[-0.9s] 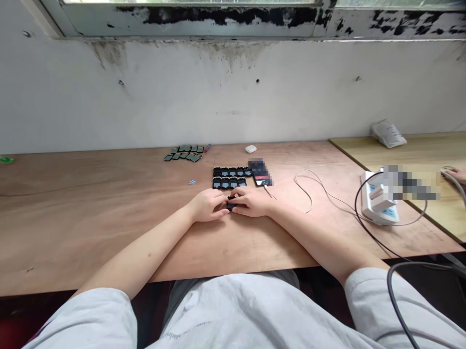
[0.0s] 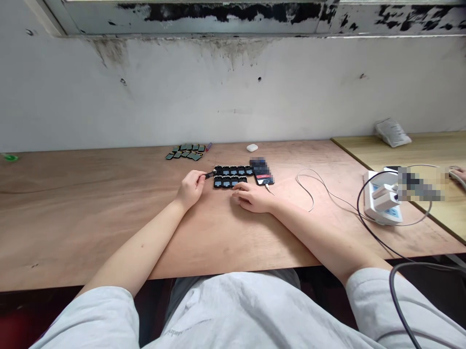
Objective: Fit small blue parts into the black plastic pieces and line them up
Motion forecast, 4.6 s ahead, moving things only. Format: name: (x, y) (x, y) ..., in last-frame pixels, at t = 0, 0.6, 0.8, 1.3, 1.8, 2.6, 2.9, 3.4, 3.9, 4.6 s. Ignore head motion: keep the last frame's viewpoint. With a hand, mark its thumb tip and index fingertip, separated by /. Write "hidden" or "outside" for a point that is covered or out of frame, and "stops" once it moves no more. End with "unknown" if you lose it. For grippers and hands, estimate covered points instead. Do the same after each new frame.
black plastic piece: (210, 174) (199, 172) (208, 179) (214, 182) (219, 182) stops
left hand: (204, 177)/(207, 176) (194, 172)/(197, 173) (207, 182)/(208, 182) (214, 189)/(218, 187) (215, 190)/(221, 186) (213, 188)/(219, 182) stops
right hand: (240, 201)/(233, 198) (240, 200)/(234, 200) (240, 200)/(234, 199) (239, 201)/(233, 199) (241, 185)/(243, 176) (243, 184)/(248, 183) (243, 185)/(247, 182) (242, 182)/(246, 180) stops

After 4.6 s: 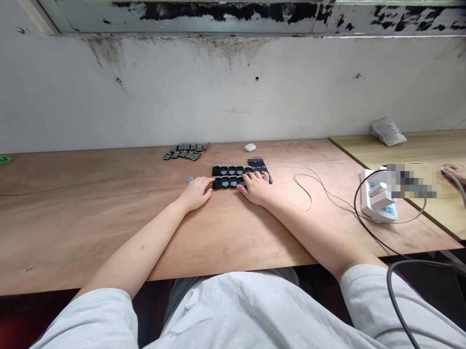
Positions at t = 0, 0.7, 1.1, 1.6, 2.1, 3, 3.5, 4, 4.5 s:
black plastic piece: (247, 170) (248, 177) (240, 189) (228, 207) (225, 202) (191, 173) (203, 169) (211, 170) (217, 171)
left hand: (211, 189)/(216, 180) (211, 189)/(216, 181) (211, 189)/(215, 180) (225, 208)/(225, 203) (227, 207)/(231, 200) (185, 172)/(186, 171) (203, 174)/(205, 172) (208, 179)/(213, 172) (213, 180)/(216, 174)
right hand: (238, 184)/(242, 178) (240, 186)/(245, 183) (242, 184)/(251, 190) (233, 209)/(232, 212) (233, 200)/(231, 200) (240, 194)/(233, 193) (240, 193)/(236, 194) (248, 178)/(248, 181) (248, 181)/(248, 185)

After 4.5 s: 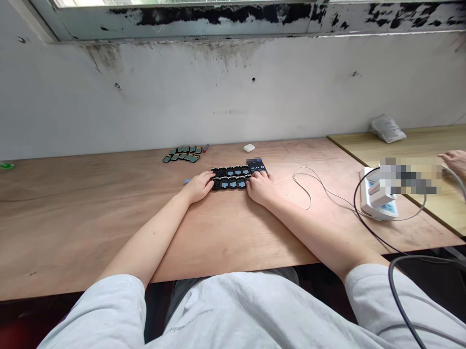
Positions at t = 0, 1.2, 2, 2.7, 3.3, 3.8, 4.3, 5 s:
black plastic piece: hidden (224, 204) (194, 174) (207, 183) (213, 184) stops
left hand: (212, 181)/(216, 176) (224, 212)/(227, 200) (189, 177)/(191, 174) (208, 189)/(209, 187) (213, 193)/(217, 190) (213, 195)/(218, 188) (212, 192)/(216, 185) (207, 188)/(210, 185)
right hand: (247, 181)/(248, 186) (231, 208)/(226, 204) (238, 197)/(230, 193) (238, 199)/(232, 199) (238, 196)/(234, 197) (241, 188)/(240, 187) (238, 185)/(240, 177) (238, 185)/(244, 181)

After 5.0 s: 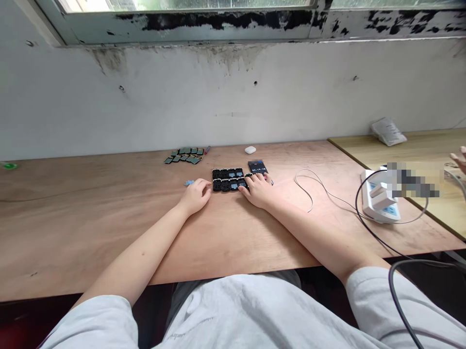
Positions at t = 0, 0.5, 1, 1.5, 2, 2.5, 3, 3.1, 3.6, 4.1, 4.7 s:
black plastic piece: (248, 175) (249, 179) (230, 210) (230, 198) (204, 176) (194, 173) (209, 174) (209, 173) (210, 174) (216, 174) (217, 174)
left hand: (209, 189)/(212, 186) (209, 189)/(212, 186) (217, 200)/(222, 197) (224, 204)/(226, 202) (200, 179)/(199, 176) (189, 174)/(188, 175) (208, 177)/(209, 177) (211, 177)/(211, 177) (209, 179)/(211, 178) (210, 181)/(214, 173) (197, 181)/(200, 174)
right hand: (240, 186)/(245, 183) (241, 185)/(247, 189) (234, 216)/(231, 210) (234, 203)/(230, 199) (237, 200)/(233, 197) (237, 201)/(235, 200) (237, 201)/(234, 201) (237, 201)/(234, 201) (238, 202)/(235, 202) (238, 201)/(235, 202) (244, 185)/(247, 183)

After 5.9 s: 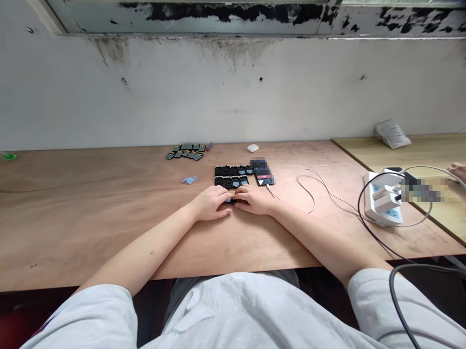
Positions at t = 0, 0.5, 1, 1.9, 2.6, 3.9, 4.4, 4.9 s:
black plastic piece: (229, 200) (231, 190) (195, 173) (212, 182) (218, 181) stops
black plastic piece: (235, 182) (235, 182) (235, 182) (235, 182) (243, 181) stops
left hand: (231, 211)/(234, 199) (223, 194)/(229, 192) (191, 169)/(192, 173) (213, 187)/(212, 184) (214, 189)/(218, 185) stops
right hand: (238, 204)/(233, 202) (241, 195)/(233, 191) (242, 197)/(236, 197) (241, 196)/(237, 198) (240, 199)/(235, 199) (241, 188)/(245, 174) (241, 189)/(248, 184) (241, 187)/(248, 185)

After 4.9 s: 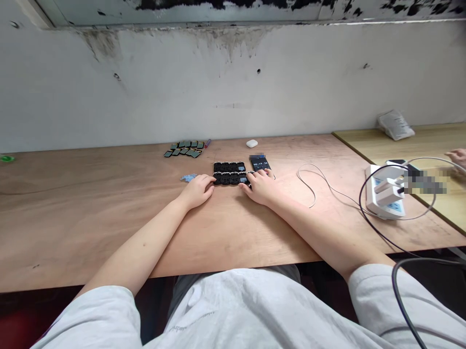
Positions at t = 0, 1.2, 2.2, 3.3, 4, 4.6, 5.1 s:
black plastic piece: (250, 174) (230, 195) (196, 173) (211, 168) stops
left hand: (213, 187)/(217, 182) (229, 205)/(231, 193) (190, 169)/(191, 170) (207, 173)/(212, 172) stops
right hand: (240, 184)/(247, 181) (235, 197)/(233, 193) (240, 195)/(235, 194) stops

